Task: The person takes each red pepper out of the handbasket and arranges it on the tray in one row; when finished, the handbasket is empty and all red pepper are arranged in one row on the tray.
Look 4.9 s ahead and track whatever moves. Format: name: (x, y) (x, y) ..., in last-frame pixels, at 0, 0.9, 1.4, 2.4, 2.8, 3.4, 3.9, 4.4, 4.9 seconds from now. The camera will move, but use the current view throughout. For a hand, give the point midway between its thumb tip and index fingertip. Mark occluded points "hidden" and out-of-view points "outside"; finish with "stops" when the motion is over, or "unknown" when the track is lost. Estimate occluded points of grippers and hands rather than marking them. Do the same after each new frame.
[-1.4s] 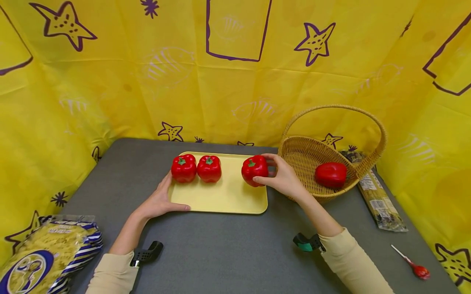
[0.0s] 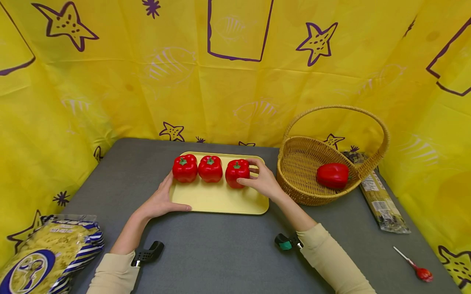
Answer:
right hand: (240, 170) (237, 170) (237, 170) (259, 165) (277, 164) (300, 166) (315, 170) (328, 171) (334, 174)

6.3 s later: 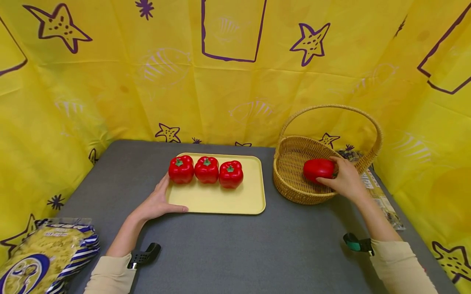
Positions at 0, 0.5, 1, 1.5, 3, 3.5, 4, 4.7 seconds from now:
red bell pepper: (319, 171) (310, 170) (301, 167) (293, 164) (262, 172) (258, 176) (254, 176) (254, 177)
right hand: (323, 169) (314, 168) (306, 164) (298, 161) (261, 169) (254, 174) (250, 174) (248, 174)

